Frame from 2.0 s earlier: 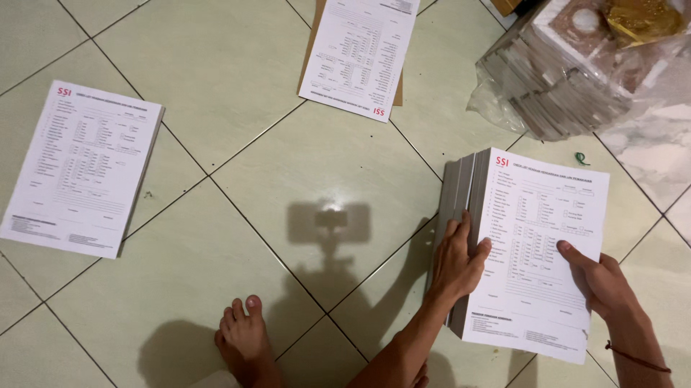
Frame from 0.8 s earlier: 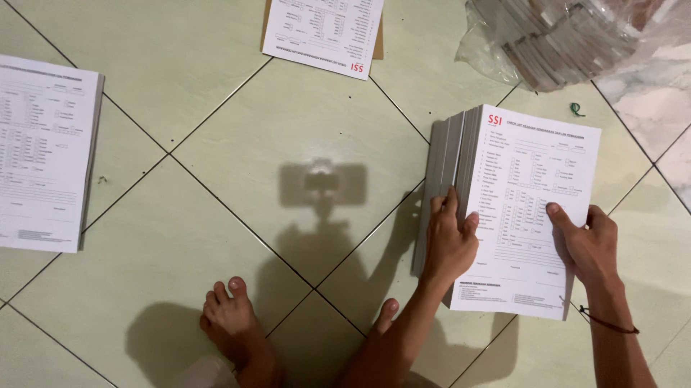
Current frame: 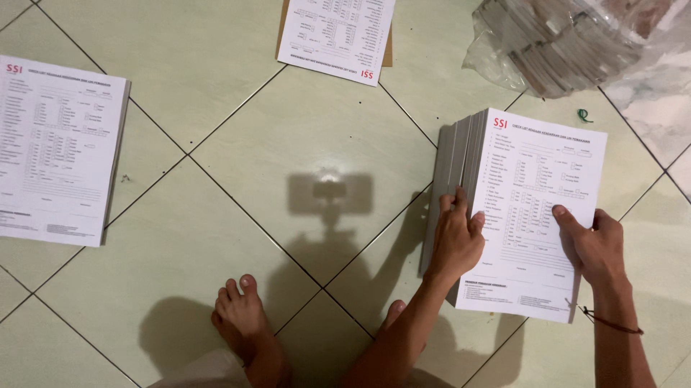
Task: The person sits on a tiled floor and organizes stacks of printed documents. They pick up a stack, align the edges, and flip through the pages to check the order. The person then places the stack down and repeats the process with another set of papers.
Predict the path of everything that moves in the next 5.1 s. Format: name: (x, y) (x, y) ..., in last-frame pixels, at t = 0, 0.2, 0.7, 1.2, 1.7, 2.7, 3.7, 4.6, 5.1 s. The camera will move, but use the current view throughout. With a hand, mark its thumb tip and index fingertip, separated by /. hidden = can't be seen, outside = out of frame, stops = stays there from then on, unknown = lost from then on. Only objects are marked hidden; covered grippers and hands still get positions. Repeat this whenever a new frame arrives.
white SSI form stack: (531, 214) (529, 213) (528, 214) (526, 213) (526, 214) (520, 217) (499, 217) (485, 215) (486, 213)
left hand: (480, 219)/(462, 194) (483, 223)/(460, 194) (493, 224)/(459, 196) (498, 233)/(461, 202) (489, 229)/(451, 200) (480, 310)/(439, 261) (455, 282)/(437, 241) (430, 307)/(415, 266) (425, 304)/(417, 262)
right hand: (558, 216)/(569, 225) (558, 217)/(569, 224) (554, 224)/(573, 240) (553, 223)/(568, 240) (554, 224)/(562, 235) (542, 276)/(542, 284) (528, 273)/(530, 273) (523, 286)/(523, 289) (521, 281)/(522, 288)

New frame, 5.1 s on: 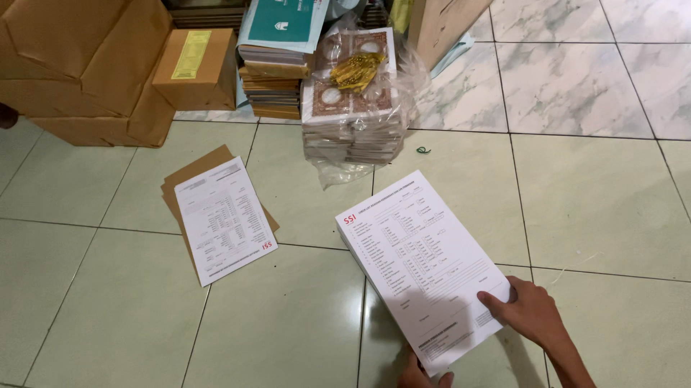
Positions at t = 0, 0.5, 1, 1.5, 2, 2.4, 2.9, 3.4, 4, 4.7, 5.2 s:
white SSI form stack: (423, 267) (423, 268) (426, 263) (432, 249) (439, 256) stops
left hand: (452, 385)/(418, 349) (456, 351)/(402, 329) (461, 360)/(401, 324) (445, 371)/(396, 343) (449, 382)/(400, 348) (451, 374)/(399, 349) (386, 341)/(347, 261) outside outside outside outside
right hand: (482, 302)/(498, 302) (485, 307)/(493, 300) (491, 297)/(490, 291) (476, 308)/(486, 297) (487, 313)/(493, 302) (483, 315)/(492, 303) (419, 281)/(419, 213) outside outside outside outside

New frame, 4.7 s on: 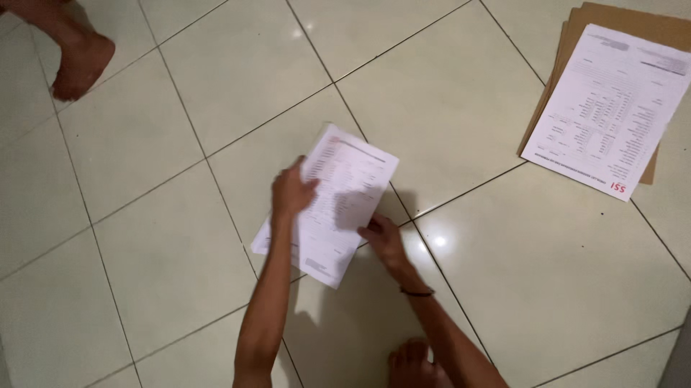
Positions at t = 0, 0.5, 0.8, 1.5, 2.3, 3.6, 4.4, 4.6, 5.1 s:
white SSI form stack with brown divider: (326, 206) (365, 235) stops
left hand: (320, 188)/(311, 166) (374, 218)/(393, 210) (376, 220)/(391, 208) (373, 219)/(388, 205) (379, 219)/(394, 202) (382, 217)/(397, 201) stops
right hand: (356, 233)/(362, 214) (444, 216)/(463, 206) (445, 208)/(461, 202) (443, 210)/(460, 203) (440, 209)/(460, 195) (444, 208)/(444, 204) (447, 206)/(442, 206) (445, 207)/(433, 202) (444, 208)/(433, 205)

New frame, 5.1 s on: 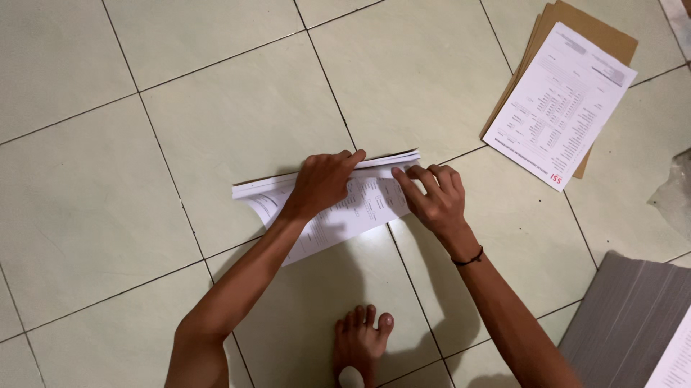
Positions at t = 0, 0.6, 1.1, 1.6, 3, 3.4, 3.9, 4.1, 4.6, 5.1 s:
left hand: (345, 184)/(362, 165) (345, 183)/(362, 168) (345, 183)/(362, 169) (345, 184)/(362, 165) (347, 188)/(340, 175) stops
right hand: (408, 181)/(398, 176) (408, 181)/(397, 174) (408, 182)/(397, 175) (398, 181)/(412, 174) (385, 177)/(399, 173) stops

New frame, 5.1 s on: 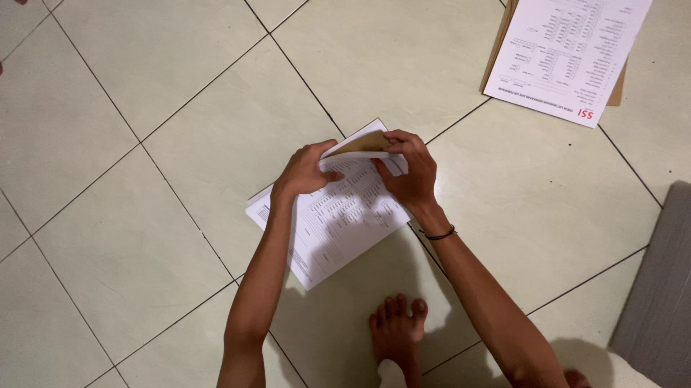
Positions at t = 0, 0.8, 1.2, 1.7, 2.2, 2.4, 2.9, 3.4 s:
left hand: (343, 183)/(335, 172) (343, 183)/(335, 172) (343, 184)/(336, 172) (343, 184)/(336, 172) (343, 184)/(340, 171) (343, 184)/(340, 170) (344, 185)/(341, 170) (345, 187)/(346, 162)
right hand: (377, 163)/(388, 157) (377, 164)/(387, 160) (381, 166)/(389, 163) (380, 165)/(386, 162) (381, 161)/(381, 154) (381, 160)/(377, 151) (382, 159)/(380, 144) (381, 164)/(380, 145)

